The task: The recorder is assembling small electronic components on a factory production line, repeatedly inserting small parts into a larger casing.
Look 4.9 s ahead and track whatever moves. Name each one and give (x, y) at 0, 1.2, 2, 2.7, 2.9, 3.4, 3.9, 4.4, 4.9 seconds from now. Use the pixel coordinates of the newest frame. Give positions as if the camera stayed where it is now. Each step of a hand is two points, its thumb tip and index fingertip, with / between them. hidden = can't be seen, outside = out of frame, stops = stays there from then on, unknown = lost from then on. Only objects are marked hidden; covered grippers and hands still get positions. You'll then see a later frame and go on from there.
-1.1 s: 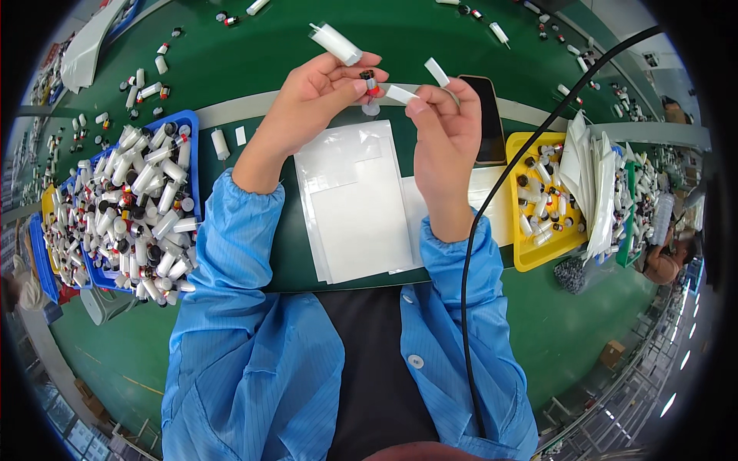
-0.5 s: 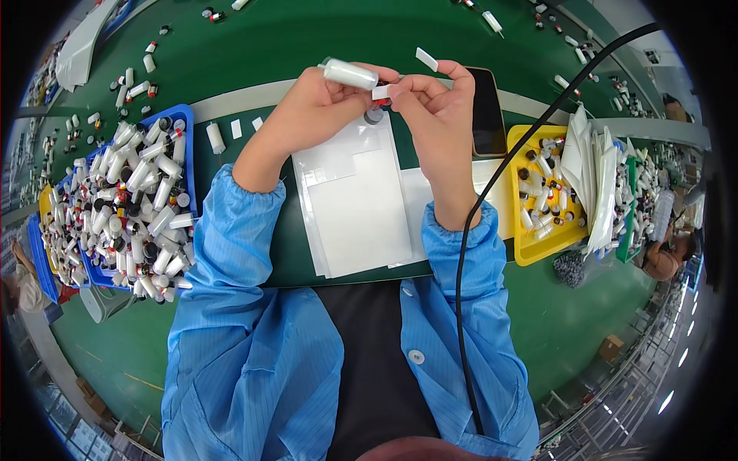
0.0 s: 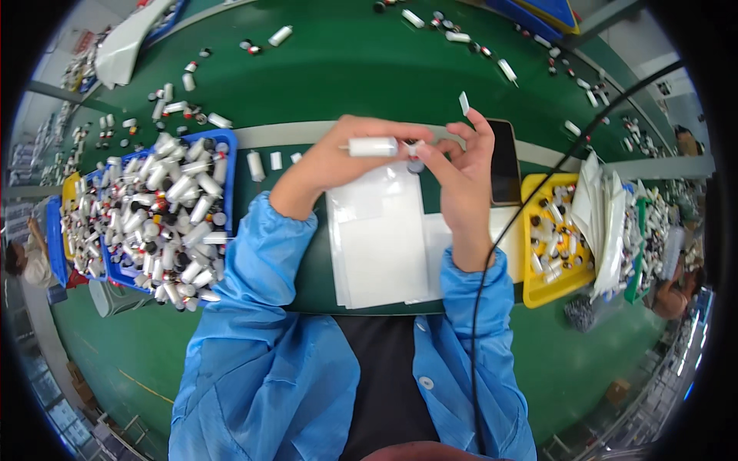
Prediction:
white cylindrical component with wired red and black parts: (374, 148) (330, 72) stops
white cylindrical component with wired red and black parts: (280, 36) (383, 71) (397, 101) (424, 126) (414, 137) (407, 142) (284, 104) stops
white cylindrical component with wired red and black parts: (413, 18) (413, 18) (413, 18) (413, 18) (413, 18) (413, 18) (413, 18) (346, 10) (361, 30)
small white adhesive strip: (465, 104) (441, 125) (435, 142) (423, 146) (419, 146) (419, 150) hidden hidden hidden
left hand: (406, 155)/(425, 136) (350, 66)/(388, 85) (408, 132)/(421, 106) (419, 154)/(434, 133) (420, 150)/(430, 132) (418, 154)/(432, 119) (301, 70)/(301, 46) (350, 13)/(325, 17) (324, 25)/(337, 31)
right hand: (422, 150)/(460, 114) (395, 165)/(444, 137) (432, 154)/(449, 142) (434, 145)/(430, 141) (431, 145)/(429, 142) (431, 144)/(424, 126) (392, 223)/(389, 204) stops

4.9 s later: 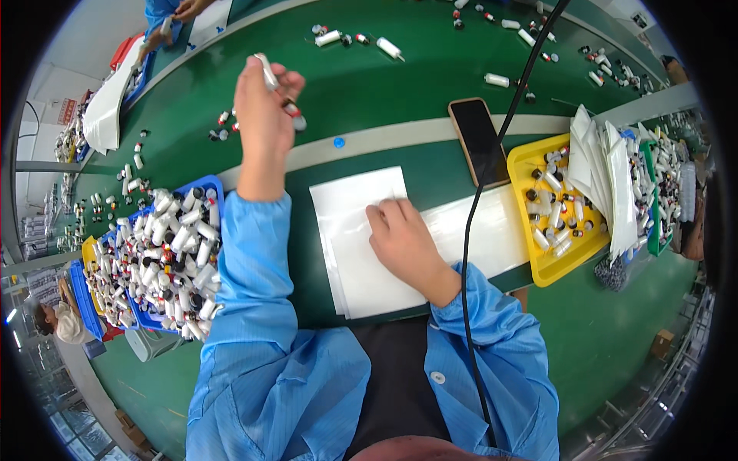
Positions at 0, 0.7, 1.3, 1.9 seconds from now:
white cylindrical component with wired red and black parts: (268, 73) (342, 170) (328, 171) (317, 146)
white sheet of adhesive strips: (364, 242) (371, 257) (367, 256) (368, 249)
left hand: (264, 60)/(280, 60) (359, 145)/(366, 135) (348, 142)/(360, 133) (318, 108)/(356, 104)
right hand: (381, 231)/(376, 212) (394, 213)/(393, 206) (396, 223)/(385, 204) (385, 173)/(412, 130)

